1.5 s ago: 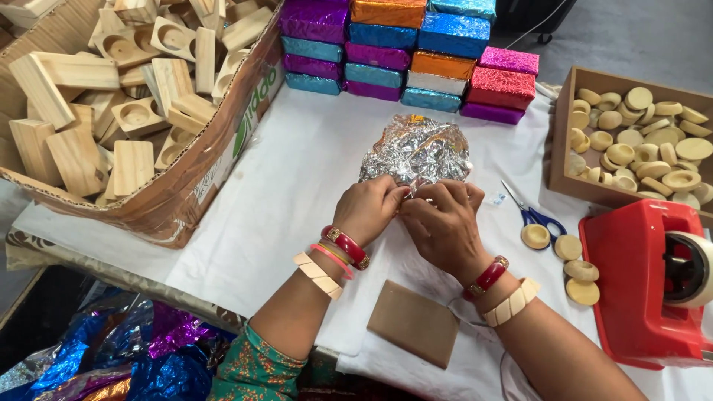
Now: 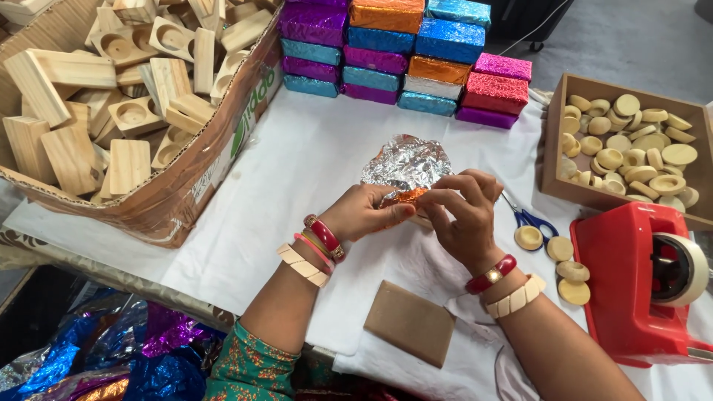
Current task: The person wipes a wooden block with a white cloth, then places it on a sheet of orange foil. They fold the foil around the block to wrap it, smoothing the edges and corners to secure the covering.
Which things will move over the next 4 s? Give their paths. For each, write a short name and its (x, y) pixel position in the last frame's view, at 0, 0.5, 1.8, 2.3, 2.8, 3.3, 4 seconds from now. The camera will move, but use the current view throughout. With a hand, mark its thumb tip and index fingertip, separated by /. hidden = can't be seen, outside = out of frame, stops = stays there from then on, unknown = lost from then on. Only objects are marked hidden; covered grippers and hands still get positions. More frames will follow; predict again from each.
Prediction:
orange and silver foil sheet: (407, 169) (365, 160) (417, 186) (415, 190) (419, 199) (423, 217) (394, 256)
left hand: (409, 209)/(412, 211) (352, 153)/(365, 148) (410, 220)/(419, 201) (391, 177)/(393, 179) (415, 201)/(413, 194) (380, 182)/(399, 211) (429, 238)/(437, 206)
right hand: (420, 202)/(424, 200) (391, 266)/(394, 260) (426, 203)/(425, 186) (474, 171)/(469, 170) (443, 196)/(446, 170) (465, 178)/(465, 173) (426, 213)/(428, 210)

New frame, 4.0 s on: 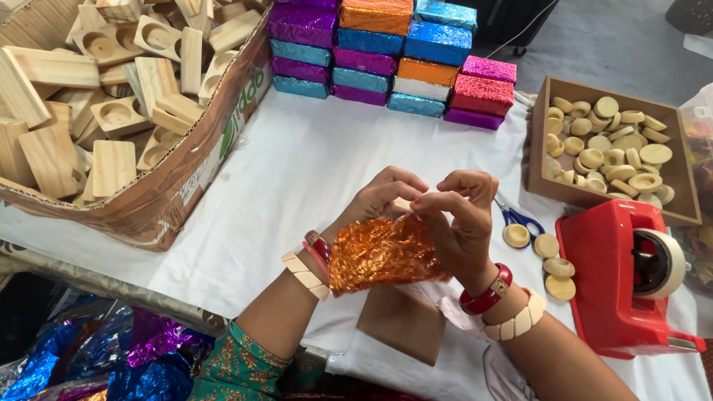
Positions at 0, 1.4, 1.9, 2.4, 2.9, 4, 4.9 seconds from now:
orange and silver foil sheet: (384, 252) (347, 203) (390, 236) (395, 242) (391, 266) (378, 214) (362, 231)
left hand: (419, 234)/(426, 203) (351, 164)/(347, 157) (394, 185)/(384, 180) (408, 198)/(394, 191) (411, 218)/(408, 215) (372, 161)/(369, 149) (364, 158)/(360, 153)
right hand: (415, 209)/(417, 206) (540, 173)/(542, 176) (455, 189)/(436, 183) (445, 187)/(433, 178) (424, 210)/(427, 204) (492, 304)/(491, 319) (381, 262)/(371, 223)

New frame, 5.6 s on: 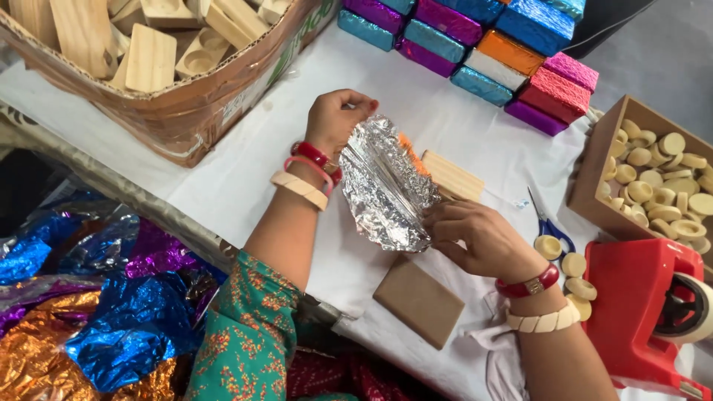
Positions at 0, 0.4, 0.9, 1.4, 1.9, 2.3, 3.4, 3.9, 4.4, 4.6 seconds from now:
orange and silver foil sheet: (387, 184) (437, 182) (437, 173) (447, 164) (440, 171) (442, 176) (435, 177) (439, 175) (437, 177) (433, 170)
left hand: (378, 104)/(376, 105) (401, 135)/(400, 123) (432, 234)/(440, 212) (448, 197)/(443, 196) (441, 197)/(441, 193) (442, 190)/(438, 187) (433, 169)/(433, 167) (438, 166)/(432, 174) (438, 170)/(434, 173) (438, 170)/(440, 170)
right hand: (436, 244)/(434, 238) (495, 216)/(486, 201) (497, 217)/(482, 191) (450, 205)/(453, 184) (459, 196)/(458, 194) (475, 186)/(472, 187) (552, 193)/(560, 187) (503, 199)/(495, 188) (407, 275)/(398, 258) (422, 240)/(413, 231)

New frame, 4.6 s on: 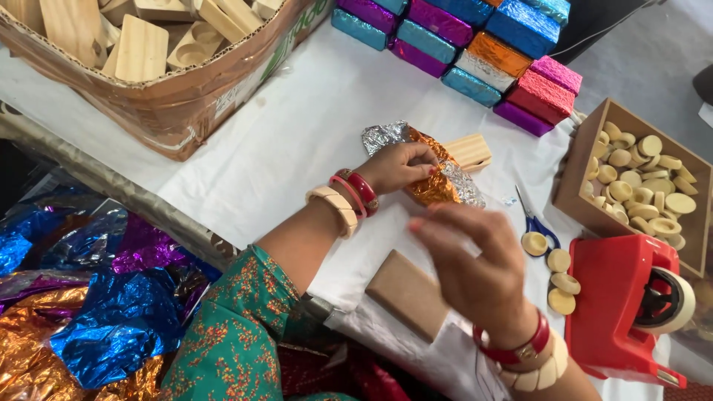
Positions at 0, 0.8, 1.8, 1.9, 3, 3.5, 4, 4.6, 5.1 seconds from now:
orange and silver foil sheet: (429, 169) (444, 191) (441, 198) (426, 203) (429, 204) (441, 209) (423, 208) (426, 216) (436, 224)
left hand: (434, 169)/(436, 170) (415, 222)/(423, 184) (435, 213)/(444, 170) (430, 223)/(445, 179) (410, 145)/(406, 123) (417, 146)/(410, 145) (384, 124)/(364, 107) (414, 135)/(400, 138) (430, 156)/(411, 156)
right hand: (424, 234)/(416, 225) (467, 202)/(472, 156) (468, 196)/(474, 160) (453, 193)/(457, 155) (436, 200)/(450, 166) (452, 221)/(440, 166) (441, 231)/(428, 174) (446, 236)/(415, 194) (441, 242)/(403, 200)

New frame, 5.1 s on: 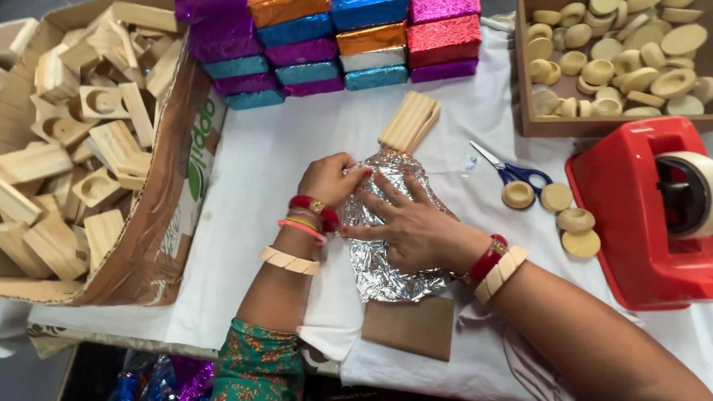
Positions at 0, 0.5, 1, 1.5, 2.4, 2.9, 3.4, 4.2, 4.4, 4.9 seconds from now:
orange and silver foil sheet: (396, 228) (379, 227) (393, 218) (364, 214) (361, 217) (378, 216) (374, 218) (375, 222) (378, 205) (388, 211)
left hand: (363, 165)/(350, 172) (326, 142)/(306, 155) (368, 157)/(348, 157) (314, 133)/(303, 139) (387, 216)/(401, 162) (393, 234)/(398, 162) (392, 208)/(393, 159) (331, 186)/(330, 183) (379, 222)/(381, 214) (398, 247)/(398, 175)
right hand: (397, 250)/(340, 232) (391, 249)/(338, 230) (394, 259)/(340, 241) (369, 286)/(329, 277) (374, 244)/(349, 223) (432, 248)/(424, 248) (425, 268)/(432, 260) (410, 261)/(412, 246) (417, 262)/(405, 239) (433, 172)/(428, 159)

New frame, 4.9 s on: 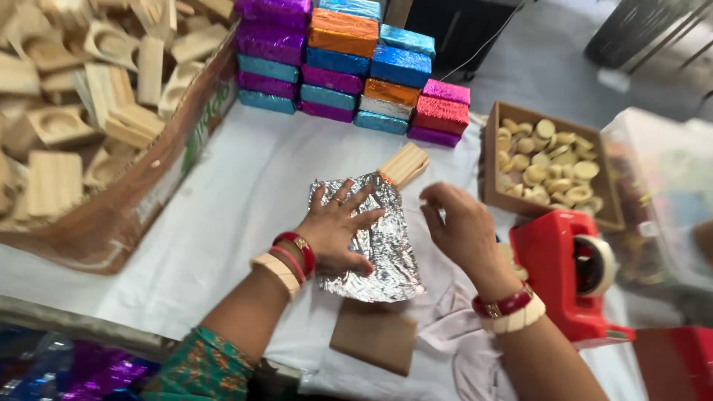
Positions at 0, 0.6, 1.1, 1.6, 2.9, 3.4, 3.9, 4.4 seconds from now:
orange and silver foil sheet: (370, 237) (368, 241) (360, 251) (362, 250) (365, 251) (371, 253) (366, 258) (376, 260)
wooden block: (403, 166) (412, 175) (372, 208) (368, 232) (370, 228) (369, 236) (362, 233) (382, 231)
left hand: (373, 273)/(385, 208) (369, 282)/(381, 208) (367, 285)/(373, 202) (348, 276)/(350, 179) (338, 204)/(337, 197) (334, 231)/(329, 226) (319, 231)/(329, 238) (377, 247)/(372, 213)
right hand: (423, 210)/(423, 198) (422, 197)/(425, 167) (382, 244)/(369, 214) (383, 256)/(376, 215) (389, 224)/(405, 170) (395, 242)/(395, 236) (396, 255)/(390, 250) (406, 261)/(393, 257)

